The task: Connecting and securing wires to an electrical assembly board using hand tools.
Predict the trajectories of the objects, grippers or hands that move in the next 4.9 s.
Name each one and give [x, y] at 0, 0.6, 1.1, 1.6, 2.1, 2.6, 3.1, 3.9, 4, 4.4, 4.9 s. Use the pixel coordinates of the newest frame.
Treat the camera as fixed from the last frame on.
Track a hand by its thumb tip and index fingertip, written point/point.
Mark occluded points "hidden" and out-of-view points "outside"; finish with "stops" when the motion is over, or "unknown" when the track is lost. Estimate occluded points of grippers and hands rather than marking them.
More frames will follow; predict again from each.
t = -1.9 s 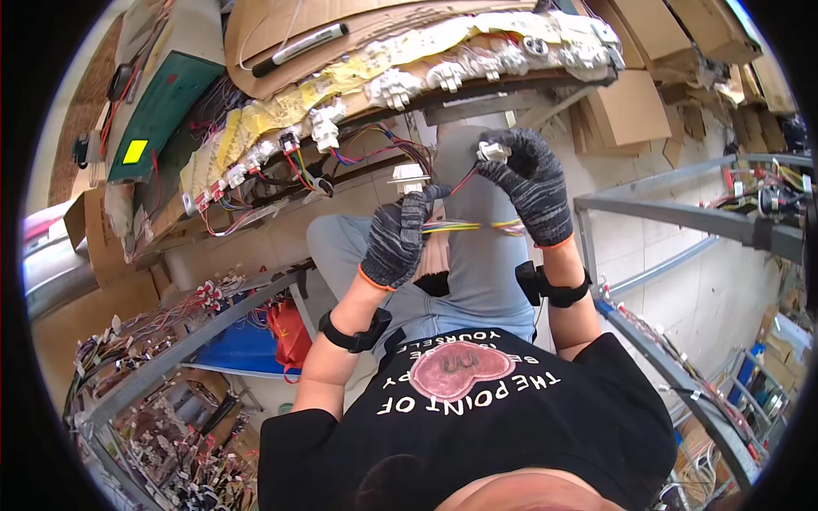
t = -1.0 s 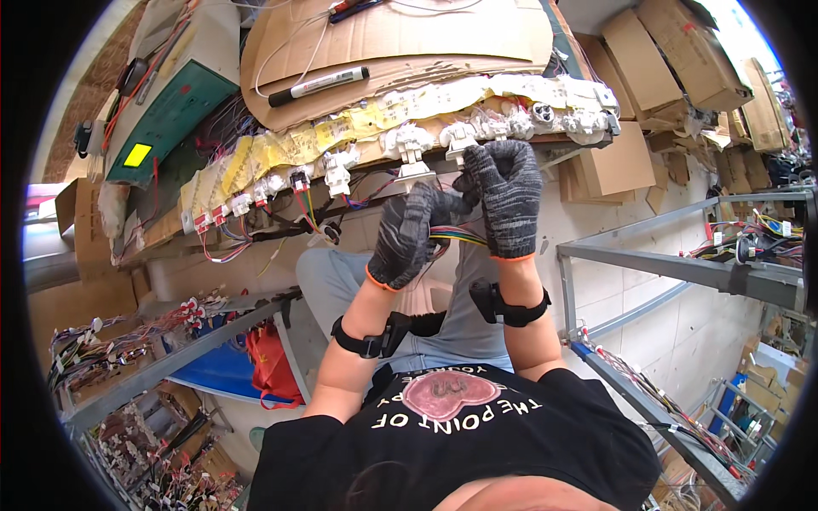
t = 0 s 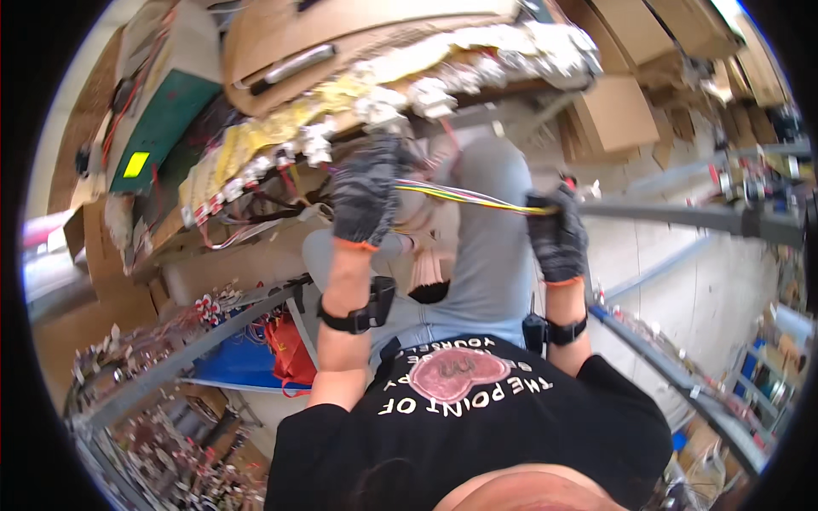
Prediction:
multicolored wire harness with white connectors: [454, 195] [445, 225] [411, 201] [397, 184] [435, 163] [509, 204] [484, 230] [501, 211] [507, 209] [498, 196] [502, 188]
left hand: [396, 173]/[395, 140] [490, 230]/[481, 217] [492, 210]/[495, 194] [493, 183]/[497, 170] [469, 167]/[472, 158] [582, 234]/[545, 178] [521, 271]/[555, 231] [522, 228]/[541, 212] [520, 232]/[539, 220] [519, 220]/[529, 195] [521, 221]/[532, 200]
right hand: [557, 199]/[553, 196] [506, 227]/[521, 206] [474, 156]/[486, 140] [479, 119]/[487, 93] [495, 171]/[509, 148] [464, 252]/[456, 221] [532, 235]/[519, 235] [597, 134]/[587, 119] [608, 129]/[598, 115] [623, 102]/[613, 91] [592, 92]/[602, 89]

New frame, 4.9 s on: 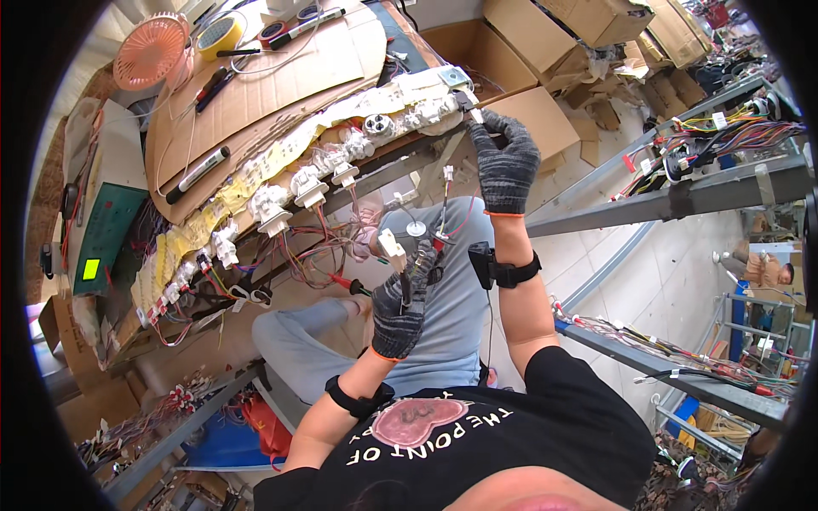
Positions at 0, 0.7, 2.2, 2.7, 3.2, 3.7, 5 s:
multicolored wire harness with white connectors: [399, 249] [395, 243] [382, 245] [382, 241] [393, 238] [380, 238] [351, 245]
left hand: [425, 276]/[431, 253] [418, 264]/[423, 238] [409, 238]/[408, 211] [415, 242]/[408, 219] [401, 235]/[402, 220] [395, 238]/[388, 209] [413, 239]/[409, 213]
right hand: [474, 126]/[484, 119] [444, 157]/[435, 155] [431, 135]/[425, 139] [430, 134]/[426, 140] [424, 131]/[420, 134] [394, 166]/[388, 174] [374, 138]/[377, 119]

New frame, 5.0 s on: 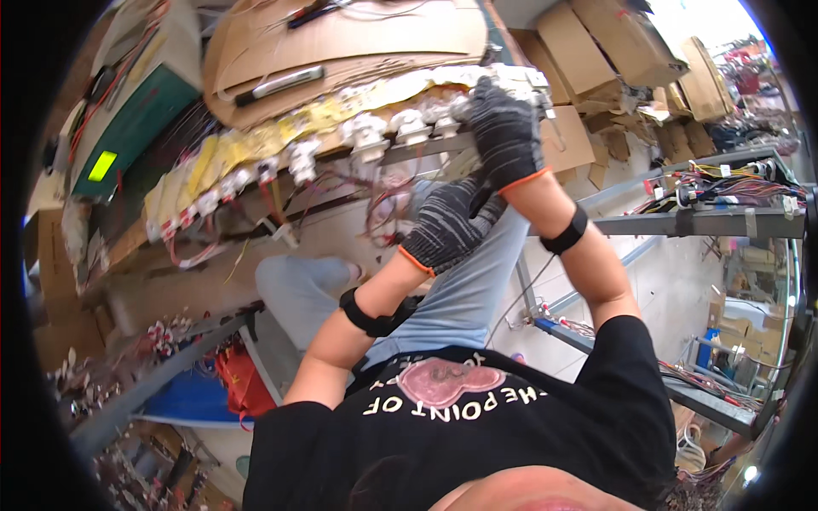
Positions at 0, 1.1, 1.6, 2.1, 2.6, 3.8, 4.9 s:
multicolored wire harness with white connectors: [428, 192] [444, 206] [431, 202] [435, 201] [440, 199] [436, 201] [417, 216]
left hand: [497, 198]/[497, 176] [274, 195]/[273, 208] [268, 206]/[265, 212] [233, 229]/[230, 219] [233, 195]/[239, 188] [240, 197]/[233, 186] [217, 207]/[219, 190]
right hand: [472, 107]/[478, 92] [501, 97]/[509, 77] [508, 100]/[510, 82] [525, 99]/[516, 71] [520, 95]/[518, 70] [519, 102]/[517, 73] [484, 486]/[476, 487]

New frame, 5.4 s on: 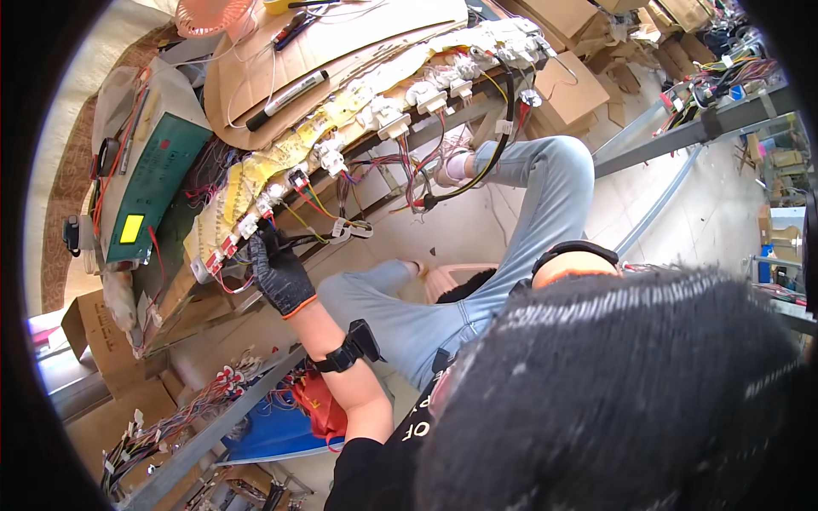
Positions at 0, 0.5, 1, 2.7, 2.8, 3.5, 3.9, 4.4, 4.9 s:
multicolored wire harness with white connectors: [454, 189] [454, 189] [454, 189] [454, 189] [454, 189] [460, 184] [465, 180] [468, 178] [460, 181]
left hand: [255, 247]/[254, 235] [257, 247]/[256, 232] [258, 247]/[257, 231] [268, 237]/[262, 227] [269, 235]/[263, 226] [259, 248]/[260, 229] [251, 254]/[251, 237] [251, 257]/[250, 240] [258, 257]/[257, 242]
right hand: [583, 422]/[573, 422] [551, 321]/[544, 304] [531, 278]/[525, 257] [487, 343]/[487, 337] [477, 341]/[475, 336] [506, 141]/[506, 129] [511, 127]/[513, 115] [512, 112]/[515, 86] [508, 87]/[511, 60]

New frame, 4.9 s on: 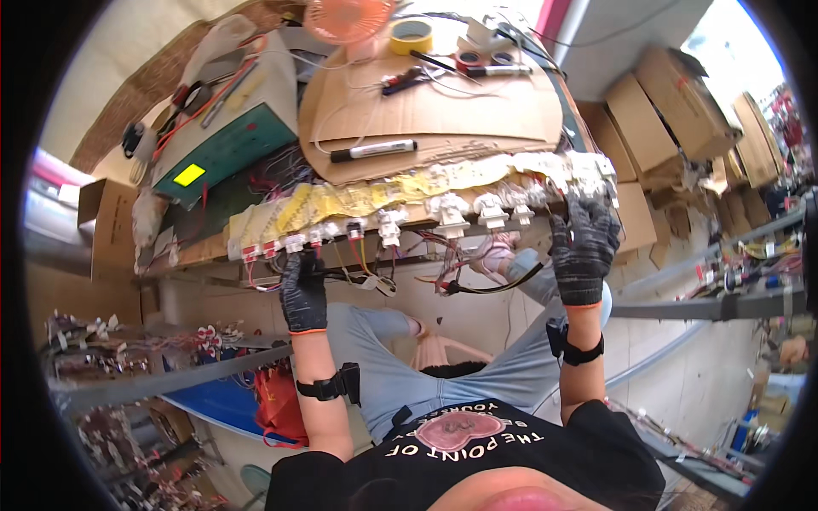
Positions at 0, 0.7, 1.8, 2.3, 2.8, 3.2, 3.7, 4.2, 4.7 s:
multicolored wire harness with white connectors: [486, 286] [502, 283] [518, 281] [526, 251] [543, 262] [517, 269] [540, 272] [503, 273] [509, 273]
red-handled screwdriver: [404, 80] [413, 72] [588, 346] [590, 255] [582, 216] [556, 208] [550, 267] [537, 339] [552, 351]
left hand: [287, 264]/[291, 251] [408, 103]/[404, 95] [572, 303]/[581, 294] [554, 235]/[554, 231] [533, 221]/[540, 195] [547, 174]/[552, 168] [533, 283]/[536, 272] [490, 341]/[494, 317] [498, 346]/[494, 320]
right hand: [561, 219]/[574, 196] [543, 276]/[554, 248] [569, 345]/[564, 322] [576, 243]/[583, 239] [574, 196]/[580, 197] [561, 200]/[566, 193] [553, 309]/[566, 288] [513, 330]/[523, 321] [523, 341]/[541, 333]

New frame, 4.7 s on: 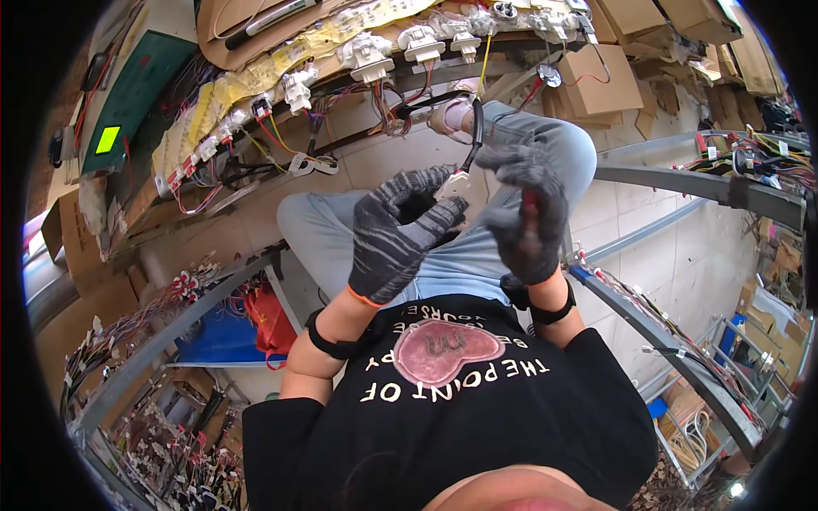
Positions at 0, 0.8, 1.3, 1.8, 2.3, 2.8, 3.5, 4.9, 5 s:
multicolored wire harness with white connectors: [460, 118] [453, 115] [449, 115] [444, 114] [446, 115] [445, 115] [429, 96] [486, 94] [492, 102]
red-handled screwdriver: [529, 215] [508, 261] [515, 250] [522, 239] [514, 246] [505, 253] [544, 107] [536, 127] [542, 136]
left hand: [457, 211]/[449, 178] [453, 200]/[429, 151] [437, 185]/[415, 139] [432, 191]/[431, 163] [432, 186]/[422, 153] [422, 183]/[425, 159] [438, 127]/[421, 93] [502, 106]/[502, 78] [518, 126]/[527, 86]
right hand: [487, 202]/[510, 191] [475, 245]/[476, 223] [461, 249]/[445, 218] [470, 227]/[483, 208] [456, 244]/[438, 224] [484, 236]/[465, 225] [503, 78]/[527, 66] [518, 100]/[541, 84] [512, 112]/[543, 95]

